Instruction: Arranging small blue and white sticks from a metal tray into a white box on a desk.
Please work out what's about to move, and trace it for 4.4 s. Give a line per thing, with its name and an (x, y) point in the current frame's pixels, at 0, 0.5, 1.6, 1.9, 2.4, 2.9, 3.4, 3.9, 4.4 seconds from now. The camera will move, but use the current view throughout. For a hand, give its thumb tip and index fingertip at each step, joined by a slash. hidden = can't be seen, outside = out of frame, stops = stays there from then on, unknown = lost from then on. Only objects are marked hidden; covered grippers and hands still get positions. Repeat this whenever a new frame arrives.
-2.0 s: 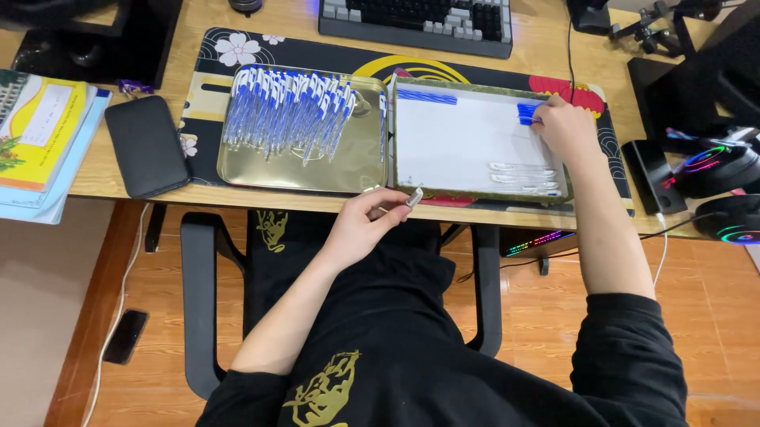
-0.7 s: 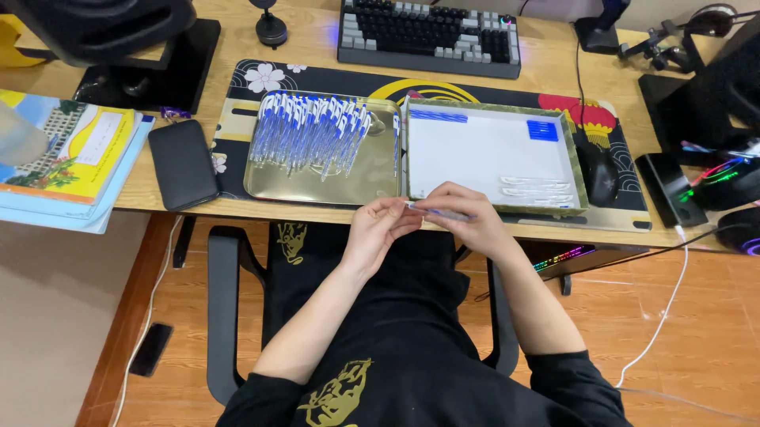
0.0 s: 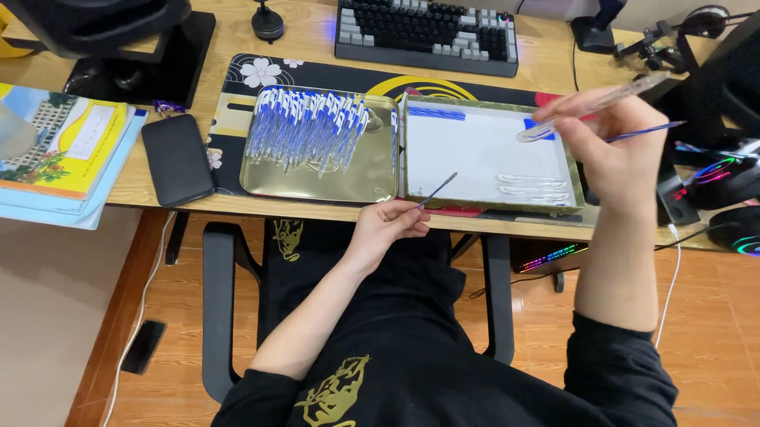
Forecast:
clear pen barrel with white clip: (591, 107) (525, 180) hidden hidden hidden hidden hidden (544, 173) (544, 173)
thin blue pen refill: (437, 191) (421, 171) (404, 162) (405, 156) (448, 121) (423, 115) (425, 114) (438, 117) (438, 117)
thin blue pen refill: (641, 132) (544, 169) (485, 130) (457, 141) (441, 95) (458, 97) (475, 99) (495, 101) (526, 154)
left hand: (418, 214)/(423, 208) (405, 202)/(412, 195) (386, 191)/(389, 185) (387, 191)/(390, 186) (404, 203)/(415, 194) (406, 206)/(417, 204) (401, 182)/(409, 179) (399, 151)/(402, 121) (390, 151)/(378, 144)
right hand: (555, 115)/(557, 114) (526, 189)/(532, 190) (446, 148)/(442, 128) (431, 158)/(425, 150) (438, 111)/(432, 107) (426, 116)/(429, 113) (434, 106)/(439, 106) (490, 114)/(472, 110) (517, 165)/(496, 161)

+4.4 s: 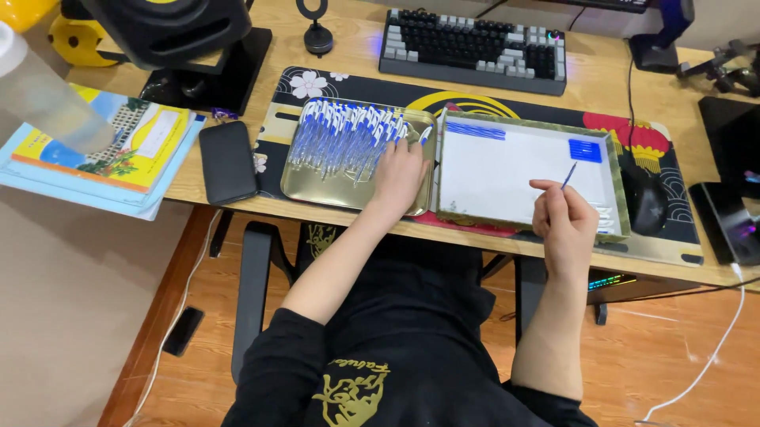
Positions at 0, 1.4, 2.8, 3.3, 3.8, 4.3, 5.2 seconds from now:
thin blue pen refill: (568, 177) (474, 222) (490, 213) (495, 232) (625, 141) (598, 147) (558, 155)
clear pen barrel with white clip: (423, 142) (426, 208) (424, 222) (442, 225) (456, 242) (450, 246) (442, 234)
small blue pen plunger: (429, 128) (425, 181) (431, 199) (455, 221) (593, 122) (582, 139) (585, 141)
left hand: (427, 164)/(415, 157) (427, 204)/(429, 192) (436, 222)/(428, 203) (446, 232)/(446, 218) (458, 255)/(462, 237) (459, 249)/(462, 233) (448, 231)/(450, 207)
right hand: (557, 187)/(535, 182) (457, 217)/(448, 208) (474, 211)/(457, 190) (452, 222)/(450, 213) (591, 126)/(589, 120) (582, 142)/(584, 142) (543, 149)/(541, 140)

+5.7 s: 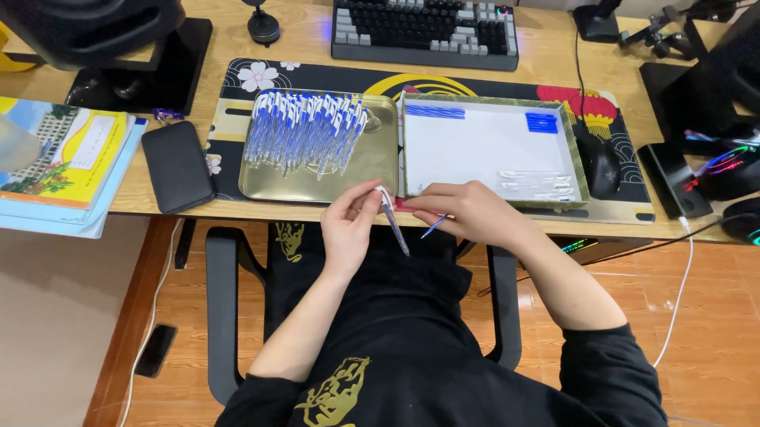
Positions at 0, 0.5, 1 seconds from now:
thin blue pen refill: (435, 225) (436, 209) (526, 146)
clear pen barrel with white clip: (393, 221) (410, 206) (483, 132)
left hand: (378, 194)/(379, 178) (382, 196)/(390, 191) (407, 212)/(411, 203)
right hand: (412, 211)/(405, 208) (403, 204)/(400, 188) (469, 143)/(471, 135)

